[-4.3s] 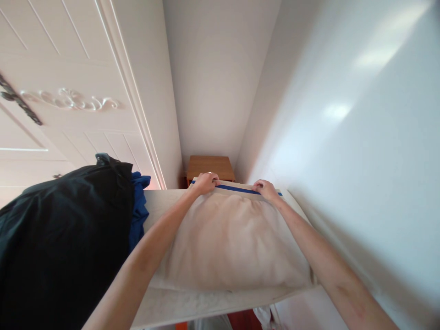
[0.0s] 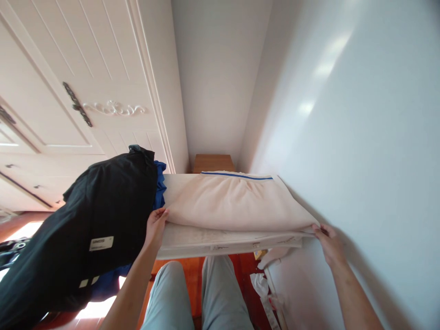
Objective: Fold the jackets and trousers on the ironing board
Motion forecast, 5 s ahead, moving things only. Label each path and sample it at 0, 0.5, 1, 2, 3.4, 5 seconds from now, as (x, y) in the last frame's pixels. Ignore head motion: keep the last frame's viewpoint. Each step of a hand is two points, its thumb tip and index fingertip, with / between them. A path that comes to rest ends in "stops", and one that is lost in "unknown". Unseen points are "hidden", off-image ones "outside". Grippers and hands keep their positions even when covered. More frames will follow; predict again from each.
beige garment with blue stripe: (235, 204) (237, 204) (236, 205) (243, 207) (240, 211) (239, 207)
left hand: (170, 211)/(166, 211) (166, 214)/(168, 217) (166, 215)/(163, 211) (182, 195)/(169, 185) (210, 177)/(209, 172) (215, 248)/(219, 247)
right hand: (311, 224)/(314, 225) (311, 225)/(316, 225) (314, 231)/(317, 229) (317, 252)/(319, 253) unknown

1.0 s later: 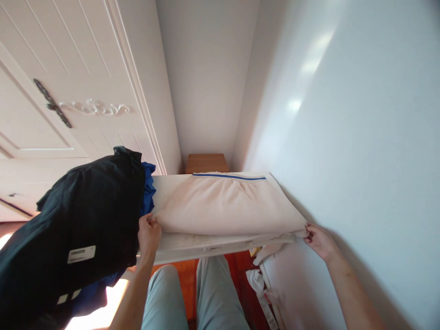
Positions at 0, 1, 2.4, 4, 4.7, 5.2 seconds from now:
beige garment with blue stripe: (228, 205) (235, 207) (233, 211) (230, 207) (233, 207) (241, 212)
left hand: (154, 219)/(152, 215) (172, 198)/(157, 188) (202, 177)/(200, 172) (207, 251)/(211, 249) (172, 219)/(171, 219) (200, 198)/(193, 195)
right hand: (304, 227)/(307, 225) (307, 248)/(309, 249) unknown

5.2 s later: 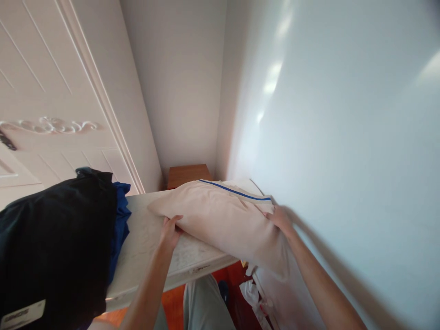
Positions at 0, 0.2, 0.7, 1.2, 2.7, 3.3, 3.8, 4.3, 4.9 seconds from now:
beige garment with blue stripe: (227, 223) (235, 227) (249, 227) (248, 220) (244, 210) (241, 214) (244, 219) (194, 236) (194, 236)
left hand: (182, 215)/(175, 213) (192, 203)/(186, 198) (214, 185)/(211, 181) (212, 183)/(209, 178) (238, 205)/(231, 194) (226, 205)/(218, 197) (230, 207)/(222, 198) (216, 216)/(215, 211) outside

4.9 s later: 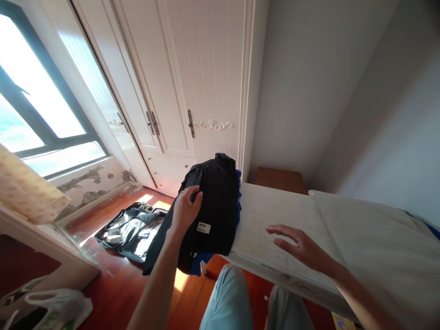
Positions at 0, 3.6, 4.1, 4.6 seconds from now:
left hand: (201, 190)/(201, 186) (230, 197)/(231, 199) (195, 185)/(189, 181) (184, 180)/(178, 191)

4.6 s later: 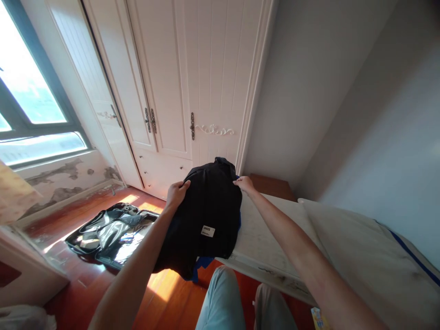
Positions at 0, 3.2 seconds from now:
black jacket: (205, 213) outside
left hand: (191, 182)/(184, 192) (230, 267)/(265, 285)

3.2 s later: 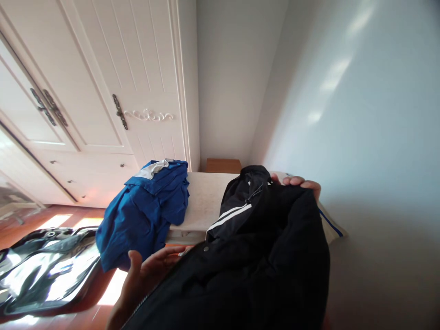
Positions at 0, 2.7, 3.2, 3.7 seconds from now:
black jacket: (254, 266) (230, 237) (223, 244) (215, 247)
left hand: (147, 244)/(186, 245) (162, 134)/(152, 134) (186, 148)/(183, 154) (196, 155)/(200, 155)

